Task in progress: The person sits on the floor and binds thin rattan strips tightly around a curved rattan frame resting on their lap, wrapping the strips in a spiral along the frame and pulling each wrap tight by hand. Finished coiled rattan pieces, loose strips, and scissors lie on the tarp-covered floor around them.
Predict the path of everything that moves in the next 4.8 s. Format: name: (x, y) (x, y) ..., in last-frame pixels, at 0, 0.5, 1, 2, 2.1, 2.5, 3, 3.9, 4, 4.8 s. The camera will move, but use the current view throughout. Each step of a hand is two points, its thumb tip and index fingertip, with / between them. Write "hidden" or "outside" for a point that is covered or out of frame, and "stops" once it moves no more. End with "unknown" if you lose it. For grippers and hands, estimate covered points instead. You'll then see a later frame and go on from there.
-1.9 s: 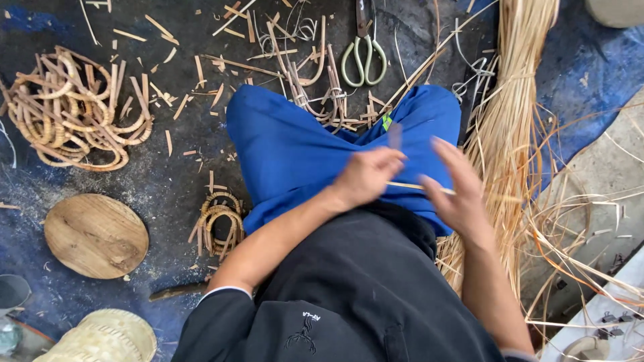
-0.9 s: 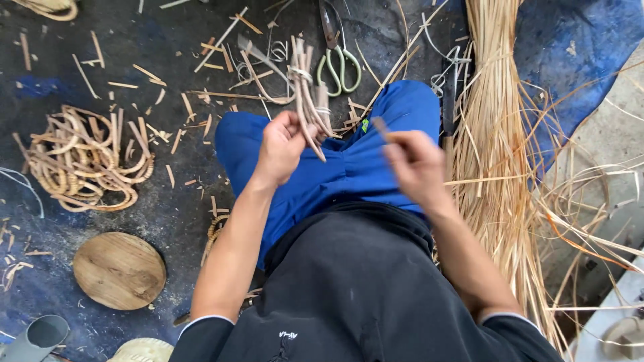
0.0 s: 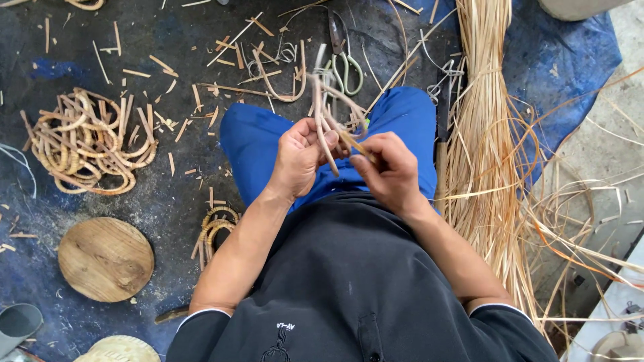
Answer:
U-shaped rattan rod: hidden hidden (316, 110) (344, 168) (323, 168) (309, 197) (356, 195) (371, 202) (371, 202) (384, 209)
long thin rattan strip: (453, 196) (441, 184) (437, 185) (457, 183) (457, 183) (489, 177) (472, 169) (466, 170) (466, 170) (484, 186)
tied bundle of bent rattan rods: (326, 101) (324, 99) (336, 96) (292, 83) stops
left hand: (330, 134)/(330, 128) (333, 134)/(336, 124) (313, 120)/(316, 116) (333, 175)/(346, 161) (339, 171)/(328, 145) (314, 163)/(317, 151) (359, 203)/(356, 194) (364, 206)/(368, 193) (363, 205)/(369, 194) (372, 213)/(373, 203)
right hand: (355, 153)/(363, 149) (331, 178)/(346, 152) (337, 151)/(345, 152) (383, 127)/(380, 132) (388, 137)/(385, 142) (454, 142)/(434, 145) (403, 189)/(396, 180) (395, 214)/(381, 201) (395, 214)/(381, 200) (402, 208)/(392, 211)

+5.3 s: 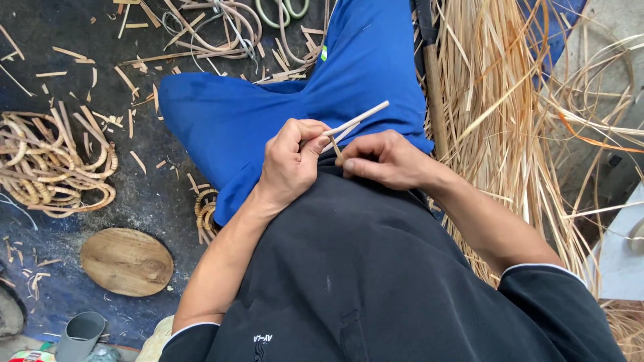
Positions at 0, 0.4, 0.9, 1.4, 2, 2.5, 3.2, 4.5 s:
U-shaped rattan rod: (332, 132) (330, 133) (327, 132) (329, 122) (321, 118) (342, 138) (332, 122) (348, 143)
long thin rattan strip: (471, 127) (481, 129) (467, 132) (369, 157) (446, 168) (430, 93) (426, 55) (420, 107)
left hand: (323, 133)/(318, 131) (322, 137)/(317, 136) (322, 137)/(311, 138) (321, 127)/(315, 126) (317, 119)/(313, 120) (336, 144)/(329, 141) (319, 125)/(312, 131) (339, 147)/(344, 137)
right hand: (347, 162)/(340, 161) (364, 165)/(353, 161) (354, 164)/(336, 156) (374, 148)/(364, 132) (346, 144)/(334, 133) (325, 119)/(336, 126) (342, 127)/(347, 120) (342, 130)/(349, 133)

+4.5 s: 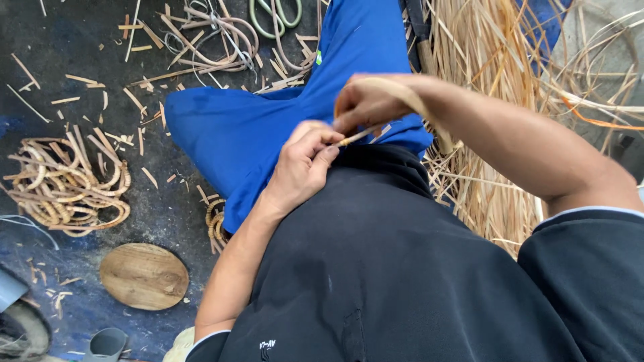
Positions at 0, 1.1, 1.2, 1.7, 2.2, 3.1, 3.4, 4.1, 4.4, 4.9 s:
long thin rattan strip: (413, 99) (431, 107) (430, 106) (459, 69) (445, 92) (372, 66) (415, 76) (393, 180) (387, 163) (387, 94)
right hand: (338, 129)/(345, 132) (331, 127)/(344, 132) (337, 130)/(345, 136) (500, 71)/(516, 73) (348, 164)/(335, 155) (401, 79)/(396, 61) (448, 91)/(448, 70) (337, 141)/(323, 139) (331, 125)/(335, 128) (400, 108)/(400, 90)

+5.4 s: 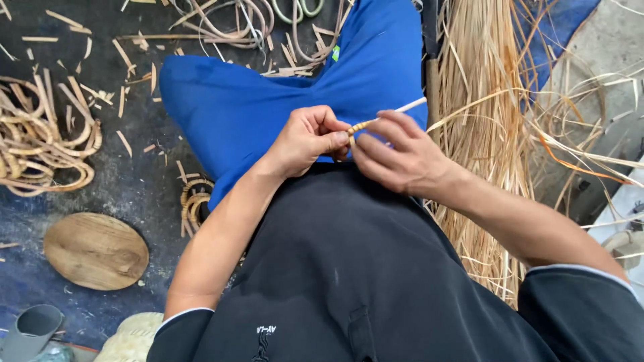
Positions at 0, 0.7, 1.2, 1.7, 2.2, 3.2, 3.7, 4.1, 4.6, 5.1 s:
U-shaped rattan rod: (354, 129) (367, 139) (363, 135) (357, 138) (370, 146) (361, 138) (325, 124) (316, 122) (336, 134) (321, 119)
long thin rattan strip: (453, 114) (401, 187) (430, 130) (454, 114) (408, 161) (424, 151) (436, 125) (417, 113) (352, 170) (328, 107)
left hand: (348, 134)/(344, 134) (353, 144)/(360, 134) (351, 140)/(355, 138) (353, 140)/(353, 140) (359, 149)/(361, 139) (351, 143)/(357, 141) (312, 135)/(316, 128) (304, 127)/(307, 122) (328, 142)/(324, 137) (307, 127)/(311, 120)
right hand: (365, 160)/(355, 148) (356, 118)/(361, 128) (450, 115)/(448, 113) (364, 168)/(352, 156) (352, 125)/(362, 139) (461, 146)/(455, 146) (327, 157)/(318, 145) (315, 153)/(305, 146) (316, 107)/(322, 113) (333, 136)/(341, 109)

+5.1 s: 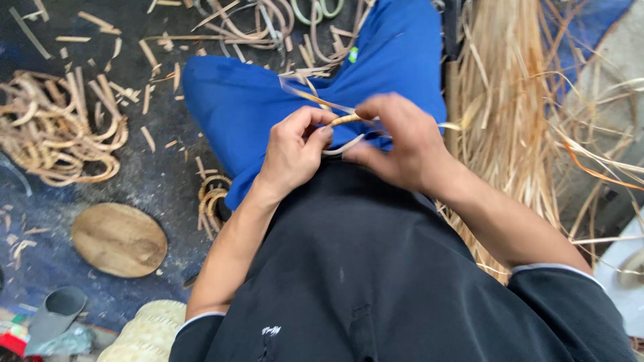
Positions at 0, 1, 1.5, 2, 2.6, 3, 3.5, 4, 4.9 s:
U-shaped rattan rod: (339, 121) (333, 112) (351, 132) (345, 114) (324, 109) (317, 108) (332, 119) (353, 140) (342, 117)
long thin rattan strip: (347, 110) (441, 86) (365, 157) (438, 109) (438, 65) (434, 171) (391, 195) (391, 170) (454, 146)
left hand: (325, 128)/(329, 122) (323, 121)/(323, 117) (341, 139)/(338, 131) (334, 120)/(339, 118) (315, 120)/(314, 117) (308, 113)/(307, 112) (339, 129)/(336, 128) (353, 150)/(353, 142) (333, 119)/(334, 116)
right hand: (351, 138)/(361, 112) (370, 137)/(356, 124) (335, 106)/(339, 110) (347, 146)/(355, 127) (387, 115)/(385, 96) (515, 156)/(537, 151) (341, 156)/(331, 140) (345, 126)/(349, 117) (375, 144)/(379, 130)

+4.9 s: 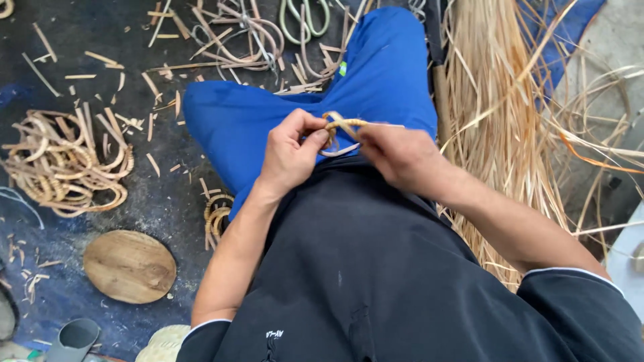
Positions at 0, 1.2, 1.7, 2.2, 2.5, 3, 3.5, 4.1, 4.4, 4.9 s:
U-shaped rattan rod: (333, 125) (317, 116) (344, 126) (345, 147) (349, 137) (340, 123) (346, 124) (333, 166) (313, 152) (287, 116)
long thin rattan strip: (443, 146) (394, 190) (406, 194) (402, 199) (384, 135) (438, 105) (414, 88) (418, 68) (398, 78) (395, 57)
left hand: (324, 127)/(325, 125) (307, 125)/(302, 125) (336, 131)/(334, 129) (348, 138)/(347, 138) (339, 140)/(339, 133) (332, 131)/(336, 128) (334, 141)/(337, 135) (327, 193)/(337, 169) (306, 163)/(311, 154) (283, 127)/(285, 112)
right hand: (365, 148)/(368, 135) (419, 183)/(415, 177) (340, 158)/(334, 152) (341, 113)/(346, 108) (336, 114)/(342, 125) (461, 84)/(475, 83) (342, 135)/(345, 138) (346, 193)/(349, 187) (319, 165)/(328, 164) (315, 136)/(305, 137)

